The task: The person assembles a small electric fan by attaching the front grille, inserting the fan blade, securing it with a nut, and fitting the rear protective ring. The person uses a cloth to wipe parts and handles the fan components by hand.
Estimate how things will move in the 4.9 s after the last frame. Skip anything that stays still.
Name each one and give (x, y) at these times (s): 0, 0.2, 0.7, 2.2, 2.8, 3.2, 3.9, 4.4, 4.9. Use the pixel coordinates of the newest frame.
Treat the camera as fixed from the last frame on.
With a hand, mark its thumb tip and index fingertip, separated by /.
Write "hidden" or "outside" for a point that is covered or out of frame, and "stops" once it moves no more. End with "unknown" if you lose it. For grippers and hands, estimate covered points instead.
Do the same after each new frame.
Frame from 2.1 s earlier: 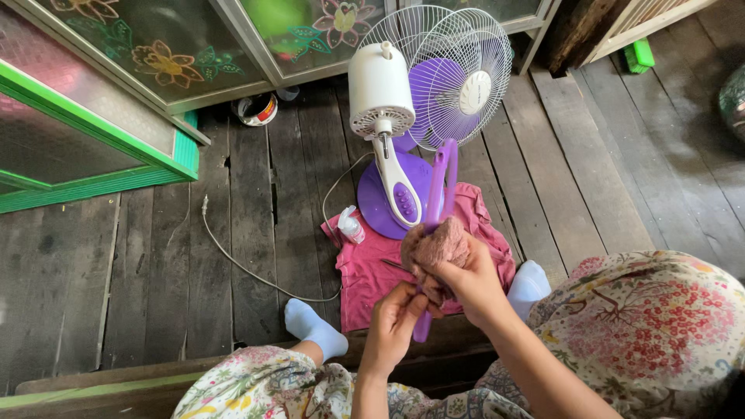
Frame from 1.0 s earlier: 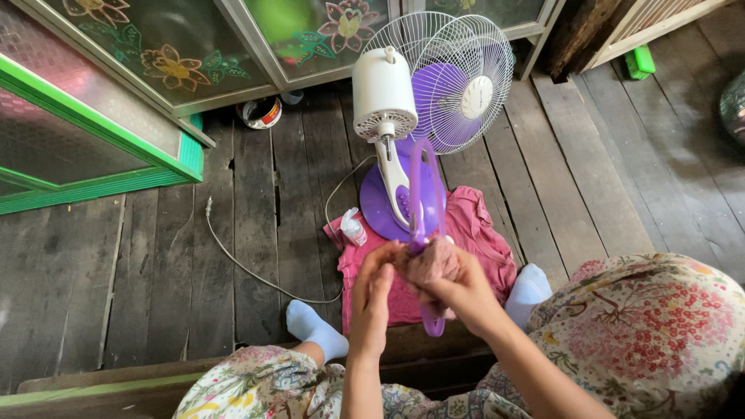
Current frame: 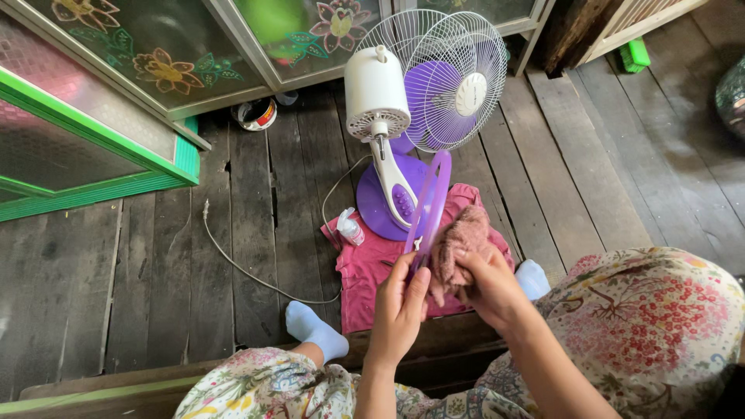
purple plastic ring: (426, 227) (447, 231) (424, 242) (441, 236) (454, 232) (462, 227) (449, 229) (449, 230) (447, 220)
brownish-pink wiping cloth: (461, 248) (471, 239) (469, 240) (449, 253) (452, 252) (465, 236) (443, 256) (441, 246) (446, 239)
left hand: (424, 272)/(433, 262) (427, 275)/(432, 273) (447, 280)/(443, 274) (433, 272)/(440, 293) (432, 272)/(439, 287) (437, 279)/(442, 295) (432, 280)/(438, 289) (430, 286)/(434, 288) (431, 285)/(433, 279)
right hand: (457, 249)/(452, 256) (472, 240)/(460, 245) (471, 244)/(465, 238) (447, 256)/(441, 256) (444, 258)/(440, 258) (460, 237)/(461, 239) (440, 262)/(438, 251) (437, 257)/(434, 250) (439, 248)/(436, 239)

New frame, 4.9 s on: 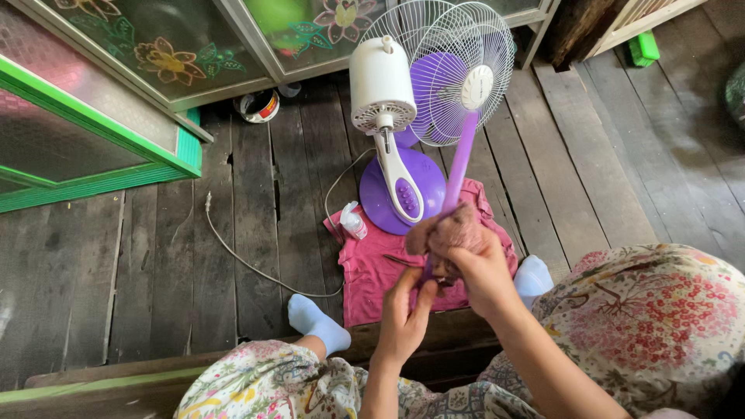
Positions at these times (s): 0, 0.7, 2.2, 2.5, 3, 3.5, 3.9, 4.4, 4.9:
purple plastic ring: (448, 218) (434, 229) (442, 222) (443, 225) (439, 230) (434, 229) (446, 216) (455, 225) (443, 234)
brownish-pink wiping cloth: (447, 237) (435, 248) (452, 239) (446, 238) (434, 257) (428, 259) (454, 227) (465, 218) (457, 222)
left hand: (432, 284)/(434, 277) (425, 281)/(431, 285) (430, 286)/(431, 299) (426, 286)/(428, 300) (419, 285)/(426, 298) (416, 283)/(422, 297) (423, 295)/(432, 306) (427, 299)/(433, 319) (424, 302)/(431, 320)
right hand: (440, 246)/(437, 237) (427, 252)/(425, 244) (444, 241)/(443, 232) (438, 244)/(439, 238) (425, 263)/(425, 254) (420, 265)/(419, 255) (446, 231)/(445, 233) (462, 221)/(458, 218) (452, 224)/(450, 220)

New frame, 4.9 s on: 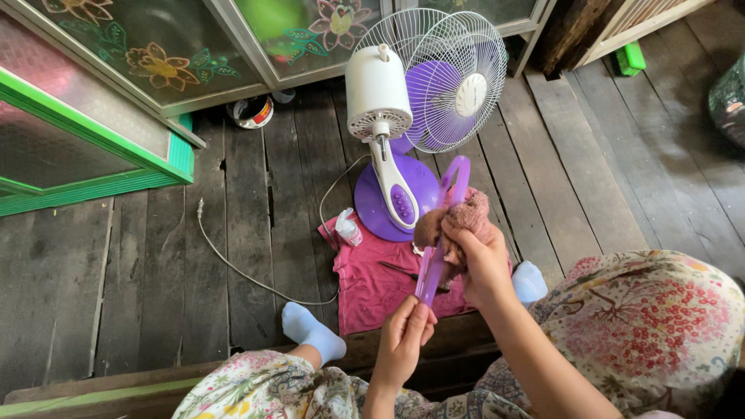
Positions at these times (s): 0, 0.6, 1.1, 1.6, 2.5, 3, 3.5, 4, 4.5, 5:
purple plastic ring: (441, 236) (440, 234) (434, 237) (431, 240) (430, 261) (415, 258) (397, 213) (326, 213) (285, 200) (266, 226)
brownish-pink wiping cloth: (455, 225) (456, 224) (462, 225) (463, 217) (429, 253) (407, 278) (392, 314) (428, 277) (503, 206) (443, 248)
left hand: (423, 305)/(430, 323) (427, 300)/(436, 313) (436, 300)/(442, 312) (438, 302)/(443, 313) (424, 283)/(432, 296) (396, 248)/(390, 226) (317, 240)/(340, 237) (209, 299)/(235, 289) (218, 309)/(232, 304) (247, 296)/(253, 290)
right hand: (451, 227)/(449, 223) (456, 223)/(453, 223) (462, 222)/(459, 222) (462, 213)/(456, 216) (425, 258)/(424, 255) (400, 301)/(396, 282) (391, 328)/(395, 307) (431, 278)/(428, 270) (521, 188)/(497, 182) (452, 228)/(441, 228)

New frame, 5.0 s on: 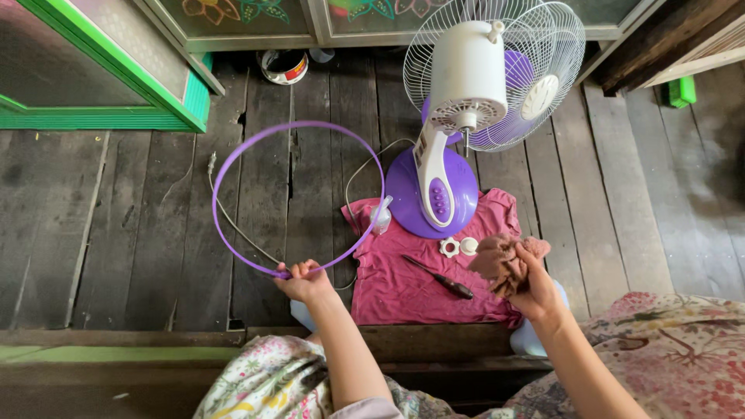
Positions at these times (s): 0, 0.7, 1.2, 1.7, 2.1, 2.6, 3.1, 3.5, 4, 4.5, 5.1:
purple plastic ring: (298, 199) (298, 194) (305, 187) (324, 191) stops
brownish-pink wiping cloth: (505, 263) (482, 267) (463, 260) (481, 259) (521, 230) (542, 207) (546, 200) (533, 204) (491, 239) (485, 241) (504, 226)
white front grille with solid center cap: (520, 77) (520, 77) (520, 77) (520, 77) (520, 77) (520, 77) (522, 82) (554, 93) (565, 170) (541, 184) (564, 176)
purple fan blade: (501, 99) (501, 99) (501, 99) (501, 99) (501, 99) (501, 99) (501, 99) (501, 99) (501, 99) (501, 99) (484, 112)
left hand: (272, 274)/(281, 268) (289, 253)/(295, 242) (303, 247)/(312, 241) (352, 235)/(353, 227) (457, 218)/(457, 216) (510, 125)/(494, 114) (510, 97)/(476, 64) (540, 121)/(524, 99) (531, 203)/(541, 205) (497, 226)/(494, 218) (480, 96)/(478, 79)
right hand: (520, 244)/(507, 241) (491, 251)/(482, 252) (472, 247)/(467, 250) (485, 247)/(481, 250) (525, 220)/(521, 221) (544, 198)/(544, 204) (548, 192)/(544, 199) (535, 195)/(532, 201) (486, 238)/(485, 239) (484, 245)/(487, 250) (502, 222)/(496, 220)

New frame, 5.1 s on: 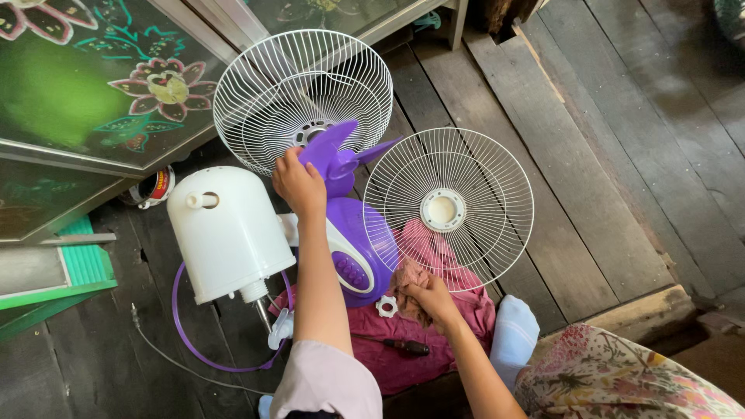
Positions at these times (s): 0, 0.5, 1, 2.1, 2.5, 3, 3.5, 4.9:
brownish-pink wiping cloth: (411, 287) (416, 294) (419, 294) (405, 298) (398, 294) (415, 330) hidden (393, 351)
purple fan blade: (339, 162) (407, 170) (431, 194) (441, 202) stops
white rear grille with open hub: (304, 106) (304, 106) (304, 106) (308, 127) (345, 104) (512, 232) outside (365, 330)
left hand: (312, 163)/(296, 148) (409, 233)/(422, 217) (423, 258)/(443, 240) (331, 117)/(279, 62) (379, 127)/(345, 103) (447, 405)/(352, 417) outside outside
right hand: (404, 288)/(403, 281) (406, 286)/(406, 278) (408, 284)/(408, 284) (399, 296)/(400, 285) (388, 300)/(393, 292) (387, 310)/(384, 320) (412, 341)/(388, 340) (439, 338)/(439, 321)

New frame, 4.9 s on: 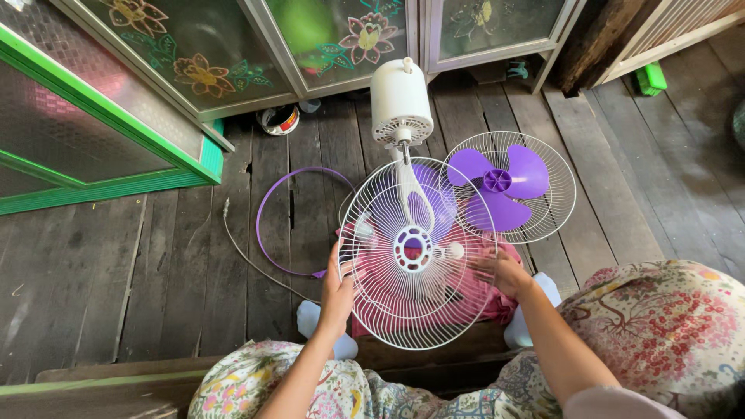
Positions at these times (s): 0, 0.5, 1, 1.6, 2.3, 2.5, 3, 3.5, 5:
white rear grille with open hub: (417, 253) (414, 267) (433, 234) (431, 181) (424, 164) (424, 160) (423, 149) (414, 137) (410, 135)
left hand: (350, 277)/(339, 240) (367, 264)/(377, 229) (417, 222)/(416, 184) (369, 186)/(368, 163) (335, 152)/(336, 147) (335, 145)/(334, 143) (335, 133)/(337, 133) (319, 127)/(322, 129) (320, 136)/(321, 137)
right hand: (482, 261)/(483, 250) (446, 259)/(450, 244) (422, 226)/(415, 223) (435, 162)/(427, 168) (416, 159)/(415, 153) (413, 160)/(416, 152) (408, 155)/(414, 152) stops

